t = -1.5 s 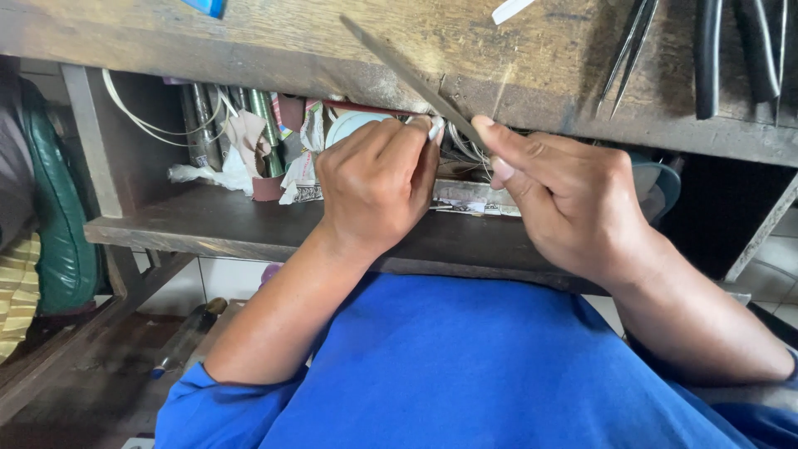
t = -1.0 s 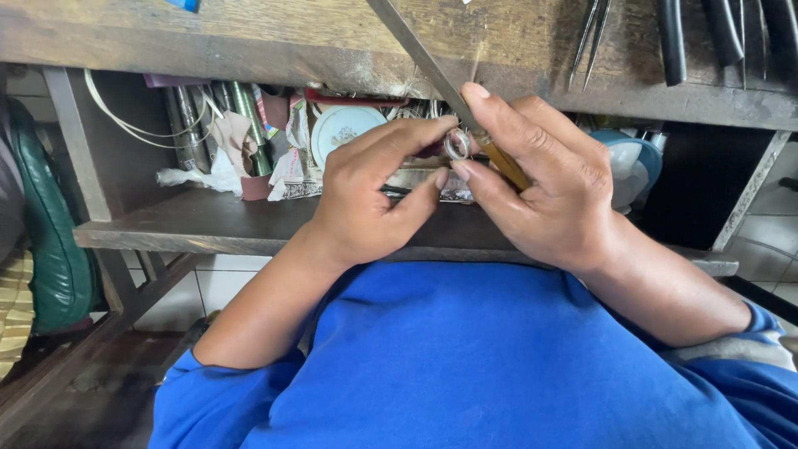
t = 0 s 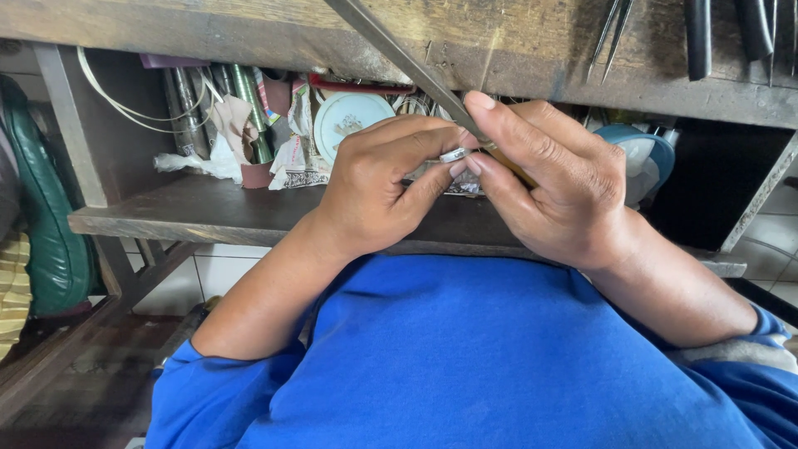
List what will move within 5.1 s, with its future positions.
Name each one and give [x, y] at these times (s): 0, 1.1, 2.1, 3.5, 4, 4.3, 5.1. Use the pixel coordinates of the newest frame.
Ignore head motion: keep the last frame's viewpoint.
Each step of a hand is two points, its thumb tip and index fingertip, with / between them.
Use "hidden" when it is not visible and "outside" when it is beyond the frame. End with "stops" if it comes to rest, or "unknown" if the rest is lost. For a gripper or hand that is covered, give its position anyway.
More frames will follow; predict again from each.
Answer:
metal hand file with wooden handle: [430, 85] [482, 154] [501, 181] [479, 110] [467, 114] [490, 152] [453, 112]
silver ring: [454, 155] [421, 107] [420, 107] [427, 102] [424, 102] [428, 109] [421, 101]
left hand: [454, 161]/[469, 140] [422, 112]/[408, 145] [423, 109]/[395, 154] [402, 96]/[405, 124] [401, 93]/[404, 121] [397, 107]/[409, 144] [419, 100]/[403, 144]
right hand: [473, 138]/[481, 101] [518, 191]/[502, 154] [535, 223]/[518, 182] [540, 164]/[521, 124] [531, 160]/[509, 121] [535, 190]/[515, 158] [514, 169]/[499, 127]

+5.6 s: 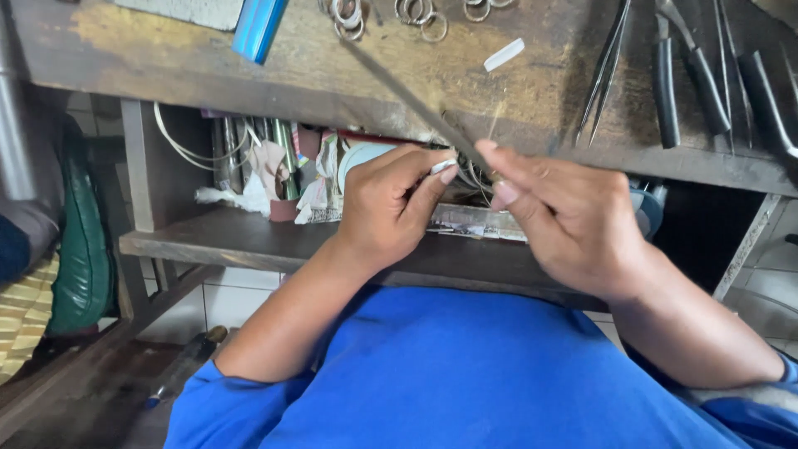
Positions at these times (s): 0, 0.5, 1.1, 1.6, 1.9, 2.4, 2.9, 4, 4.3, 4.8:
metal hand file with wooden handle: [439, 123] [482, 134] [469, 137] [475, 132] [472, 131] [473, 135] [485, 126] [501, 188] [502, 212] [479, 200]
silver ring: [443, 166] [466, 200] [462, 201] [461, 197] [463, 193] [473, 189] [471, 195] [440, 166] [438, 169] [435, 170]
left hand: [451, 169]/[455, 162] [462, 197]/[477, 167] [463, 199]/[478, 160] [461, 196]/[478, 179] [466, 196]/[478, 173] [458, 190]/[478, 171] [466, 204]/[481, 181] [429, 162]/[421, 192] [423, 163]/[420, 192] [411, 170]/[418, 197]
right hand: [499, 189]/[490, 146] [477, 203]/[499, 144] [465, 206]/[490, 148] [468, 203]/[503, 146] [474, 194]/[501, 146] [472, 200]/[501, 149] [481, 187]/[512, 142] [543, 238]/[527, 199] [542, 248]/[523, 211] [528, 236]/[512, 205]

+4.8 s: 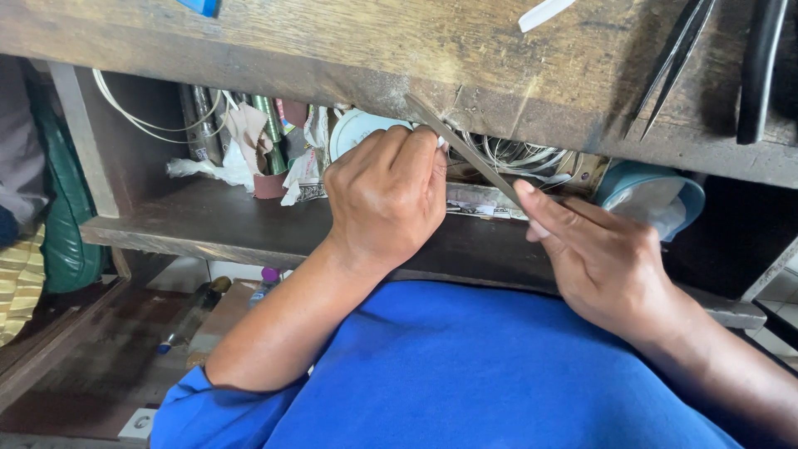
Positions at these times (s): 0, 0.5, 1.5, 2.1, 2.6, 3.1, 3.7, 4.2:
metal hand file with wooden handle: [493, 176] [490, 177] [499, 157] [516, 180] [509, 154] [495, 150] [502, 169] [471, 101]
silver ring: [441, 141] [445, 147] [445, 133] [448, 137] [448, 132] [438, 130] [440, 131] [471, 171]
left hand: [412, 140]/[419, 174] [412, 142]/[416, 177] [411, 134]/[422, 166] [426, 126]/[419, 169] [418, 138]/[420, 171] [438, 134]/[413, 172] [442, 134]/[420, 167] [468, 172]/[476, 146]
right hand: [546, 219]/[533, 186] [545, 224]/[529, 193] [551, 217]/[543, 178] [559, 229]/[548, 189] [561, 215]/[552, 178] [547, 211]/[538, 167] [549, 223]/[539, 179] [473, 195]/[516, 127]

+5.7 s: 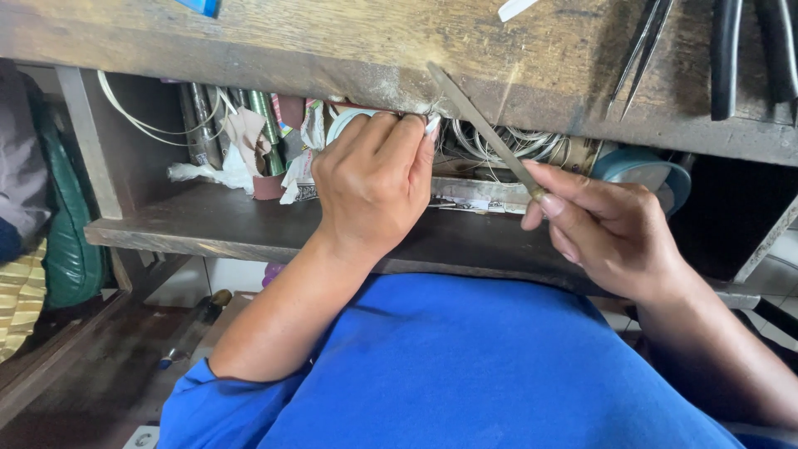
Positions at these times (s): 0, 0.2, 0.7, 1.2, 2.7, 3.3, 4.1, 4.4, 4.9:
metal hand file with wooden handle: [501, 150] [507, 178] [502, 160] [489, 137] [447, 129] [470, 140] [468, 163] [457, 139] [483, 83]
silver ring: [433, 125] [434, 124] [431, 124] [430, 122] [426, 126] [427, 119] [421, 125] [421, 123] [451, 163]
left hand: [423, 123]/[412, 148] [402, 125]/[412, 152] [417, 118]/[411, 149] [410, 113]/[407, 149] [401, 129]/[403, 161] [426, 126]/[409, 158] [424, 128]/[401, 165] [424, 127]/[398, 167] [443, 161]/[463, 140]
right hand: [549, 208]/[530, 161] [553, 221]/[531, 180] [544, 205]/[527, 165] [542, 192]/[527, 153] [507, 182]/[493, 141] [521, 195]/[514, 156] [513, 217]/[496, 177] [505, 195]/[498, 159] [501, 165]/[527, 110]

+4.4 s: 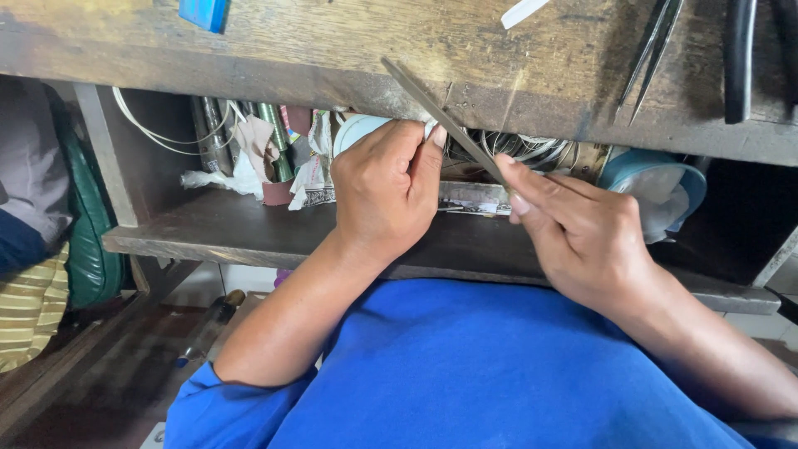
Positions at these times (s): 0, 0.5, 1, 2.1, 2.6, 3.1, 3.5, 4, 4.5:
metal hand file with wooden handle: [466, 142] [492, 86] [478, 88] [477, 85] [478, 91] [475, 90] [476, 90] [471, 95] [467, 98]
silver ring: [430, 127] [461, 167] [467, 169] [482, 174] [480, 186] [482, 178] [481, 177] [482, 177] [477, 182]
left hand: [433, 131]/[408, 171] [453, 165]/[473, 144] [466, 165]/[486, 143] [483, 171]/[480, 173] [488, 181]/[481, 187] [487, 181]/[474, 169] [473, 178]/[468, 183] [482, 182]/[466, 192] [482, 184]/[475, 186]
right hand: [516, 198]/[508, 162] [511, 167]/[538, 113] [486, 169]/[518, 107] [496, 172]/[509, 110] [491, 179]/[506, 109] [488, 182]/[514, 102] [501, 170]/[505, 102] [486, 182]/[502, 107] [486, 184]/[498, 117]

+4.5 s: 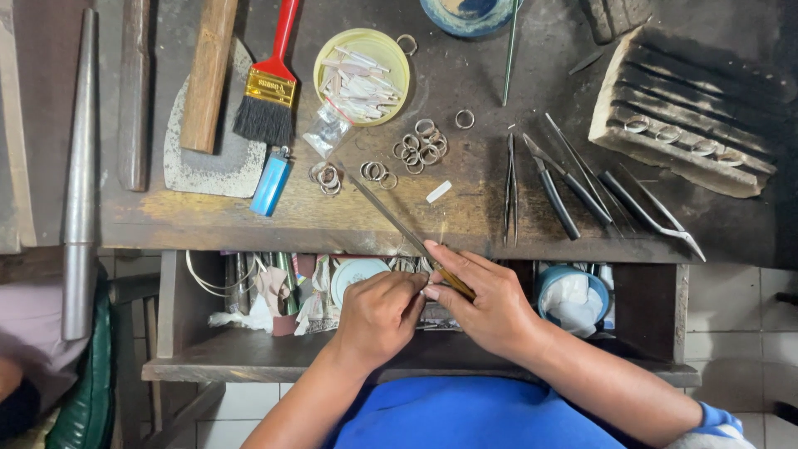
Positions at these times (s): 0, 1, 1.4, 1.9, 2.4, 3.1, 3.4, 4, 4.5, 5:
metal hand file with wooden handle: [408, 234] [442, 295] [437, 295] [423, 285] [413, 272] [419, 260] [446, 298] [414, 276] [386, 246] [416, 243]
silver ring: [424, 287] [396, 270] [397, 271] [397, 272] [397, 270] [396, 267] [394, 267] [388, 272] [419, 313] [414, 293]
left hand: [429, 289]/[426, 291] [380, 271]/[382, 299] [378, 277]/[383, 295] [377, 277]/[383, 297] [378, 272]/[385, 293] [386, 267]/[386, 276] [394, 269]/[383, 294] [393, 272]/[372, 302] [427, 325]/[403, 337] [409, 299]/[404, 315]
right hand: [430, 287]/[427, 243] [479, 321]/[462, 293] [475, 323]/[458, 298] [465, 317]/[448, 292] [457, 305]/[440, 280] [465, 297]/[453, 268] [479, 329]/[462, 301] [455, 311]/[442, 283] [424, 301]/[414, 256] [433, 289]/[427, 244]

